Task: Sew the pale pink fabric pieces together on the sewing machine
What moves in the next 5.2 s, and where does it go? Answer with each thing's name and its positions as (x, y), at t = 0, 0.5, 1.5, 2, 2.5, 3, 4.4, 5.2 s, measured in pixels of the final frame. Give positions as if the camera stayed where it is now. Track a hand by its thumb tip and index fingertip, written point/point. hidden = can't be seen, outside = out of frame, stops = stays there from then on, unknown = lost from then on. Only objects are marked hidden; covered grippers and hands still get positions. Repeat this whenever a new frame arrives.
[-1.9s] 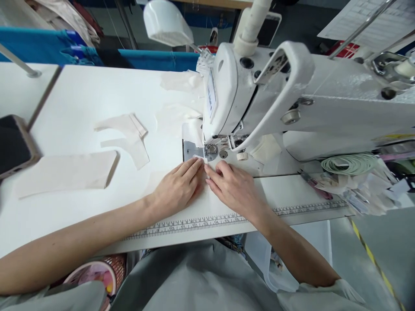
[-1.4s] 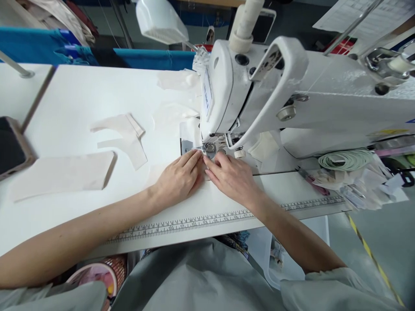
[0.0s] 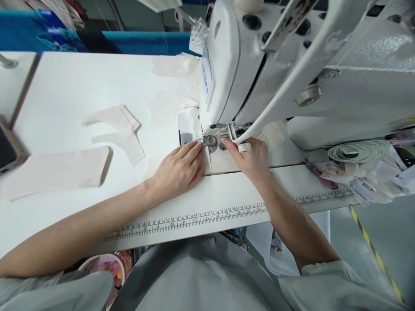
left hand: (202, 168)/(205, 151) (203, 167)/(206, 152) (200, 177)/(201, 177) (204, 177)/(206, 173) (200, 175)/(203, 172) (201, 172)/(202, 171) (203, 175)/(203, 176) (205, 173)/(207, 171)
right hand: (223, 138)/(228, 145) (222, 143)/(228, 149) (221, 160)/(216, 163) (223, 172)/(214, 170) (223, 176)/(214, 175) (219, 178)/(213, 175) (221, 181)/(212, 177) (222, 182)/(211, 177)

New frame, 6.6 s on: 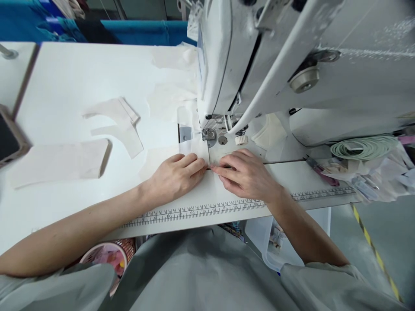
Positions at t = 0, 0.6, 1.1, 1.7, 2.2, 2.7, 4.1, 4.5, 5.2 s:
sheer pale pink layered fabric panel: (179, 154) (177, 155) (178, 153) (176, 145) (176, 137) (176, 135) (171, 123) stops
curved pale pink fabric piece: (127, 136) (127, 136) (127, 136) (127, 136) (127, 136) (127, 136) (192, 159) stops
long pale pink fabric piece: (63, 162) (63, 162) (63, 162) (63, 162) (63, 162) (63, 162) (63, 162) (74, 166) (134, 175)
left hand: (202, 171)/(201, 170) (204, 177)/(204, 172) (203, 176)/(204, 167) (200, 164)/(203, 154) (198, 152)/(201, 145) (198, 152)/(201, 140) (203, 202)/(209, 184) (76, 171)/(79, 168) (147, 195)/(154, 187)
right hand: (221, 174)/(210, 170) (217, 177)/(209, 171) (216, 172)/(209, 167) (215, 159)/(207, 150) (216, 148)/(214, 143) (225, 137)/(231, 147) (207, 168)/(201, 155) (208, 167)/(202, 155) (214, 162)/(206, 153)

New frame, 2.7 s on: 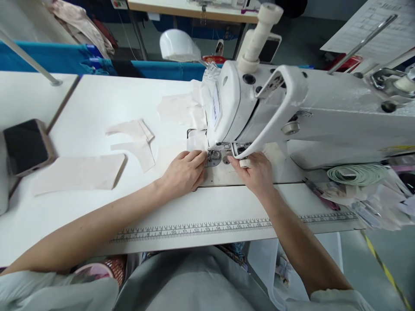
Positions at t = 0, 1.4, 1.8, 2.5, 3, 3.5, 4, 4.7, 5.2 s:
sheer pale pink layered fabric panel: (185, 153) (182, 142) stops
curved pale pink fabric piece: (141, 151) (199, 176) (200, 174) (200, 175) (204, 173) (204, 173) hidden hidden hidden
long pale pink fabric piece: (81, 173) (81, 173) (92, 176) (144, 188) (150, 226) (177, 196) (181, 183) stops
left hand: (204, 170)/(208, 159) (208, 219)/(214, 201) (96, 182)/(98, 179) (156, 209)/(163, 201) (165, 254)/(178, 250) (201, 176)/(200, 180) (201, 165)/(201, 167) (203, 165)/(201, 167) (204, 165)/(202, 167)
right hand: (229, 158)/(235, 167) (213, 185)/(207, 173) (213, 184)/(208, 172) (219, 180)/(212, 172) (204, 243)/(196, 245) (212, 208)/(202, 208) (214, 196)/(205, 195) (214, 196)/(207, 199) (217, 182)/(211, 169)

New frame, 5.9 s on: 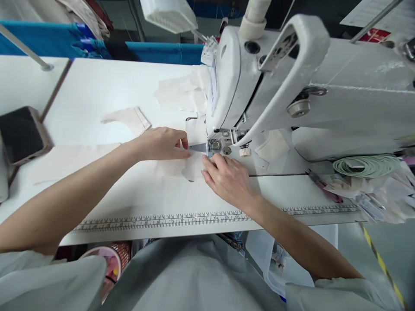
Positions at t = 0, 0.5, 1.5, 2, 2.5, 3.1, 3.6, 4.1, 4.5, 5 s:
small sheer fabric piece: hidden hidden hidden hidden hidden hidden hidden (288, 163) (263, 199) (202, 179)
left hand: (191, 153)/(183, 149) (187, 176)/(193, 172) (195, 180)/(201, 181) (196, 181)/(201, 181) (197, 184)/(201, 184) (200, 190)/(207, 186) (270, 217)/(278, 209) (260, 217)/(273, 211) (256, 212)/(266, 174) (198, 170)/(195, 175)
right hand: (204, 169)/(203, 157) (210, 169)/(207, 157) (220, 168)/(208, 158) (221, 168)/(208, 158) (220, 168)/(207, 158) (223, 167)/(213, 157) (293, 158)/(289, 160) (294, 156)/(289, 156) (278, 201)/(272, 204) (210, 193)/(204, 193)

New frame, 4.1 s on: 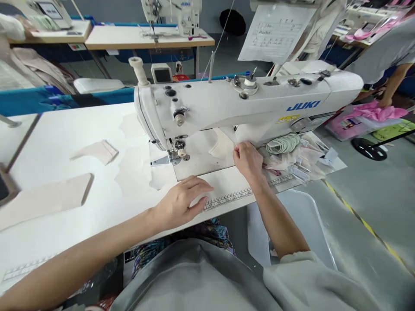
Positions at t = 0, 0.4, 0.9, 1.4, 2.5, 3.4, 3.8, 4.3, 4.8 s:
long pale pink fabric piece: (144, 175) (144, 175) (144, 175) (144, 175) (144, 175) (142, 174) (143, 170) (144, 166) (143, 166)
small sheer fabric piece: (236, 156) (200, 182) (161, 182) (166, 177) (169, 178) (168, 177) (169, 174) stops
left hand: (206, 197)/(215, 190) (193, 190)/(193, 163) (156, 175)/(156, 181) (162, 165)/(162, 168) (163, 165)/(164, 167) (168, 183)/(171, 172) (169, 180)/(171, 169) (169, 177)/(172, 167) (170, 177)/(173, 167)
right hand: (237, 150)/(235, 152) (210, 180)/(206, 183) (168, 191)/(165, 193) (172, 181)/(170, 183) (176, 176)/(174, 175) (174, 180)/(174, 173) (173, 176)/(173, 168) (174, 173)/(173, 165) (174, 172)/(173, 165)

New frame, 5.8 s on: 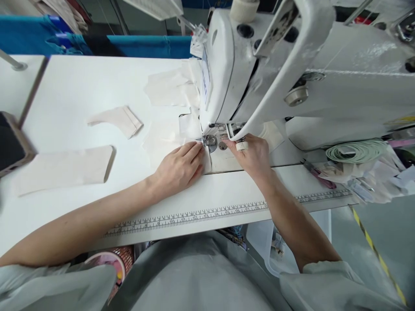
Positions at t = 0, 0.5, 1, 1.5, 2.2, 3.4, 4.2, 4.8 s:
left hand: (202, 166)/(205, 151) (204, 173)/(207, 159) (202, 172)/(204, 171) (204, 171)/(204, 170) (204, 173)/(208, 171) (204, 174)/(208, 173) stops
right hand: (227, 137)/(229, 145) (220, 165)/(213, 165) (220, 172)/(215, 171) (219, 174)/(215, 173) (218, 180)/(214, 177) stops

